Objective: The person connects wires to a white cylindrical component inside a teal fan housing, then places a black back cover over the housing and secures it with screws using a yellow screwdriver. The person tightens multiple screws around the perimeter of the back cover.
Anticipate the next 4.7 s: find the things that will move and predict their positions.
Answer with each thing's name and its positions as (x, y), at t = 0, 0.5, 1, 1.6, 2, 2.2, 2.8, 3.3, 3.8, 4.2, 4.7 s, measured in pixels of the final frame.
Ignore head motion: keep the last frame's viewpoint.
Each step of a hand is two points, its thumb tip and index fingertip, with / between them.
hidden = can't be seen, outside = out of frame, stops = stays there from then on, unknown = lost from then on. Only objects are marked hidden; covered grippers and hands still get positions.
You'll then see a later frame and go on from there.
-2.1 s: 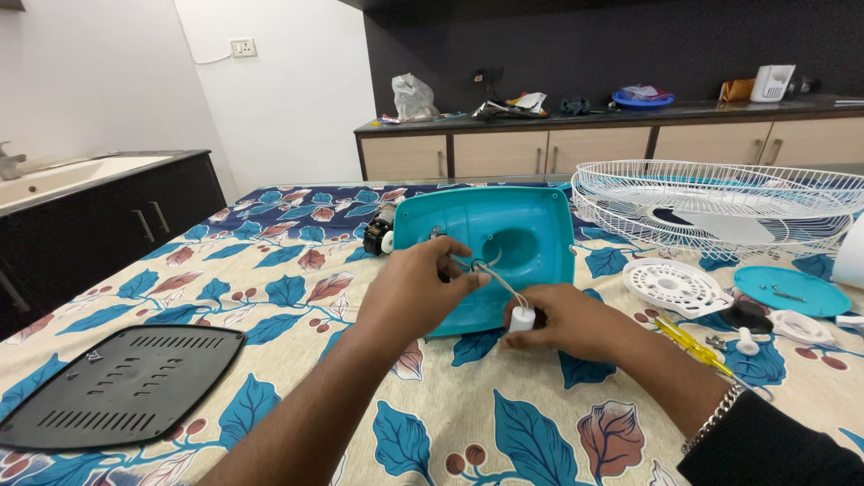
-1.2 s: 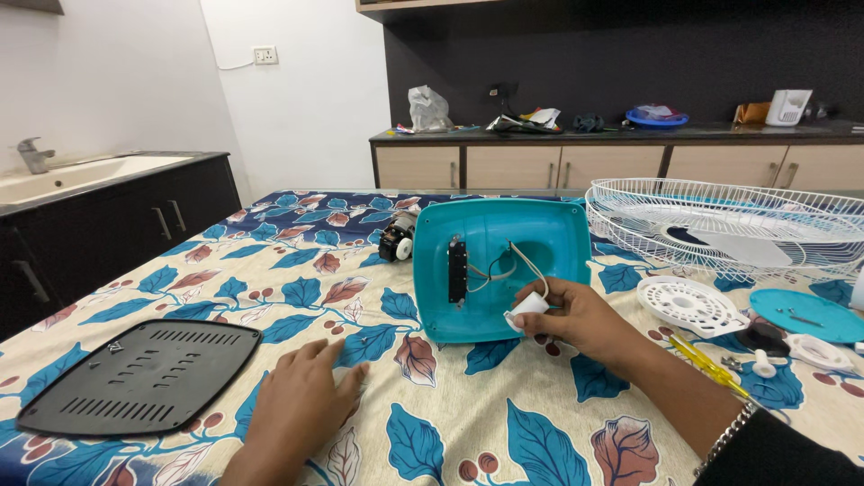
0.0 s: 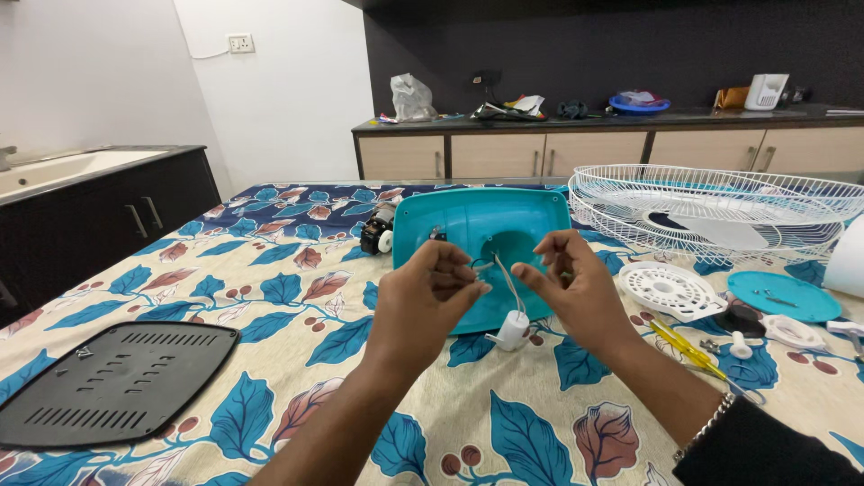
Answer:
white cylindrical capacitor: (513, 331) (513, 331) (516, 326) (499, 341) (462, 301) (464, 271) (478, 240) (479, 244) (481, 235) (479, 238) (465, 236)
left hand: (482, 286)/(464, 267) (521, 266)/(515, 236) (519, 336)/(486, 300) (493, 369)/(487, 345) (471, 312)/(457, 288) (473, 261)/(466, 239) (485, 246)/(482, 214) (485, 262)/(483, 229) (481, 236)/(482, 231) (472, 246)/(472, 243) (472, 244)/(470, 236)
right hand: (518, 274)/(538, 258) (527, 265)/(512, 261) (536, 254)/(533, 248) (533, 260)/(529, 257) (504, 289)/(504, 290) (507, 286)/(502, 289) (514, 273)/(517, 267) (524, 269)/(524, 261) (511, 285)/(512, 275) (506, 285)/(510, 277) (509, 286)/(511, 282)

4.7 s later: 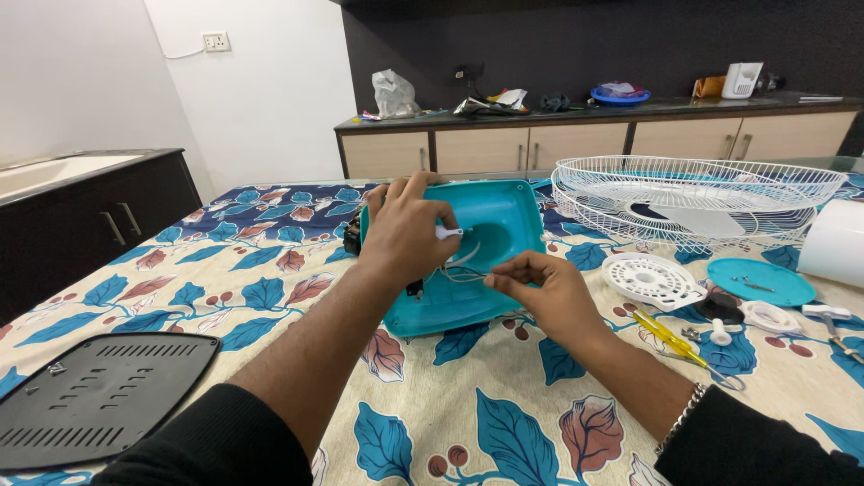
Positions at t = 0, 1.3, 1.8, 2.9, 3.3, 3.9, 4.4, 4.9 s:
yellow screwdriver: (664, 336) (664, 336) (664, 336) hidden hidden (661, 338) (599, 220) (505, 238)
right hand: (492, 282)/(494, 278) (472, 236)/(468, 239) (472, 234)/(466, 237) (476, 245)/(476, 232) (485, 249)/(502, 259) (637, 338)/(651, 322) (602, 213)/(602, 207) (509, 247)/(523, 227)

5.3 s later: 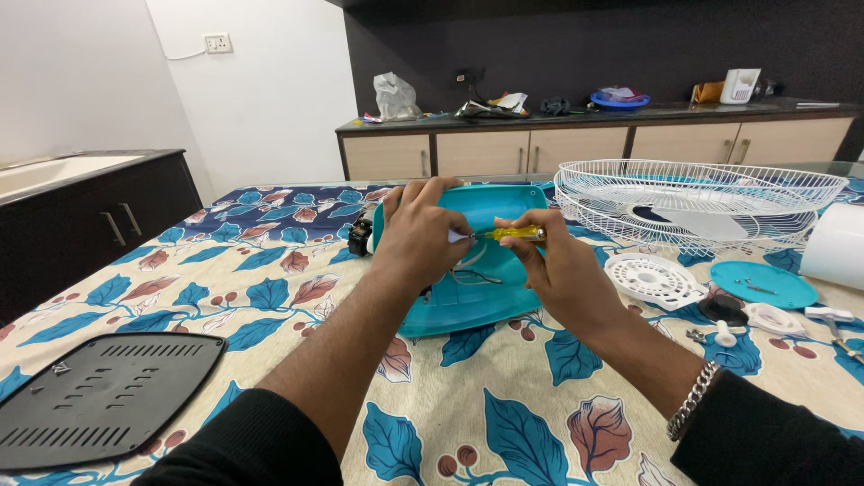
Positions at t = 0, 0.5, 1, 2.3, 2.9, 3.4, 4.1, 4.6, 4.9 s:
yellow screwdriver: (513, 234) (503, 233) (476, 234) (486, 233) (498, 231) (491, 232) stops
right hand: (510, 245)/(525, 226) (495, 252)/(499, 213) (481, 269)/(467, 233) (491, 266)/(473, 233) (491, 259)/(478, 235) (488, 261)/(476, 232) (483, 257)/(474, 231) (485, 258)/(474, 233) (495, 263)/(472, 232)

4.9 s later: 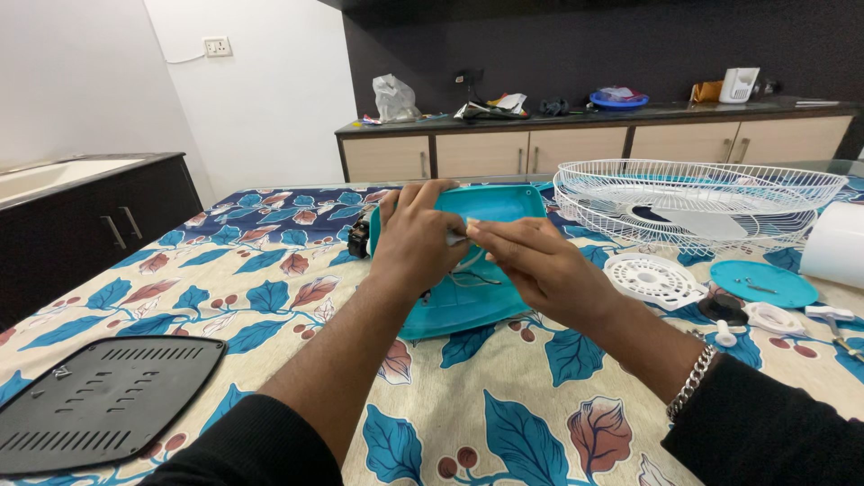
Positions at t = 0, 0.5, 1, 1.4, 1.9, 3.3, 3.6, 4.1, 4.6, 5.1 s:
yellow screwdriver: (483, 236) (482, 236) (484, 234) hidden hidden (498, 234) (568, 272) (644, 352) (626, 349) (626, 349)
left hand: (467, 244)/(463, 234) (469, 244)/(463, 235) (463, 246)/(460, 238) (459, 249)/(461, 239) (468, 245)/(464, 235) (466, 248)/(462, 238) (463, 249)/(457, 240) (457, 242)/(450, 234) (188, 293)/(145, 270) (32, 414)/outside
right hand: (492, 264)/(469, 233) (490, 255)/(480, 225) (489, 263)/(479, 243) (486, 274)/(462, 252) (487, 268)/(470, 242) (491, 255)/(498, 224) (556, 240)/(552, 227) (607, 325)/(608, 310) (559, 307)/(571, 293) (472, 332)/(482, 317)

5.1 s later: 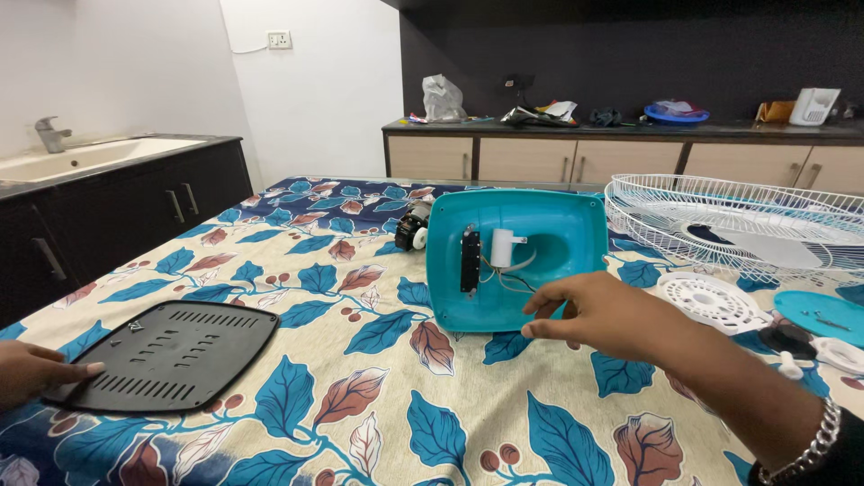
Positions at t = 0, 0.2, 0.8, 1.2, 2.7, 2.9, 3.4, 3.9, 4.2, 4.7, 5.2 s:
black vented back cover: (167, 355) (159, 355) (257, 364) (348, 361) (355, 363) stops
bunch of small screws: (135, 325) (135, 325) (135, 325) (135, 325) (316, 317) (320, 316) hidden hidden hidden hidden (529, 353)
left hand: (107, 364)/(77, 382) (90, 357)/(92, 350) (168, 357)/(180, 345) (258, 361)/(265, 338) (319, 329)/(315, 312) (321, 325)/(318, 313) (320, 321)/(318, 323) (318, 330)/(318, 325) (357, 300)/(354, 297) (519, 350)/(531, 333) (333, 323)/(315, 305)
right hand: (523, 335)/(532, 322) (520, 347)/(523, 327) (483, 356)/(488, 337) (456, 378)/(447, 358) (445, 419)/(432, 411) (444, 420)/(434, 415) (446, 419)/(437, 416) (449, 394)/(442, 390) (497, 300)/(471, 317) (530, 307)/(501, 319) (537, 307)/(506, 318)

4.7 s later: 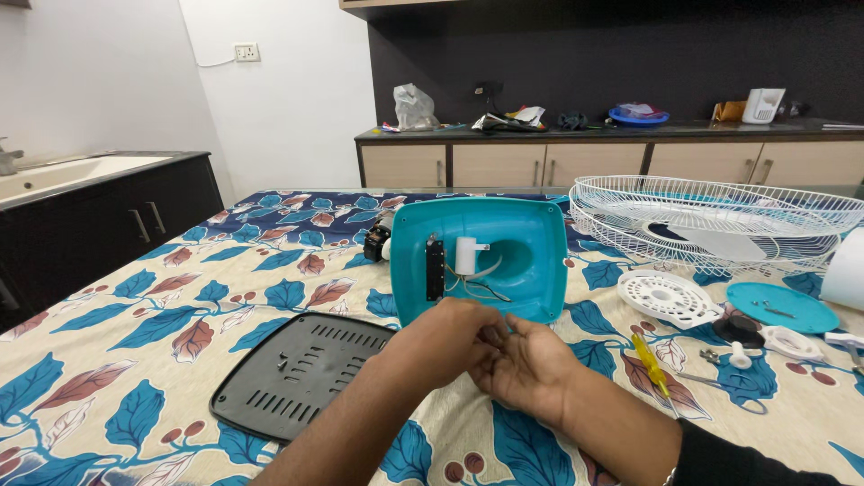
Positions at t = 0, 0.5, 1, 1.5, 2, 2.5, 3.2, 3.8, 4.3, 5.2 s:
yellow screwdriver: (651, 366) (651, 366) (651, 366) (651, 366) (651, 366) (651, 366) (656, 375) (795, 372) (791, 397) (791, 397)
left hand: (492, 354)/(503, 337) (307, 337)/(289, 320) (292, 366)/(291, 345) (288, 354)/(289, 352) (335, 338)/(335, 336) (505, 359)/(514, 351) (542, 346)/(547, 329) (547, 375)/(552, 358) stops
right hand: (504, 310)/(475, 323) (511, 310)/(480, 322) (505, 307)/(478, 324) (502, 307)/(477, 325) (508, 309)/(473, 324) (494, 319)/(492, 324) (618, 342)/(665, 369) (749, 347)/(791, 372) (645, 307)/(659, 315) (639, 335)/(636, 332)

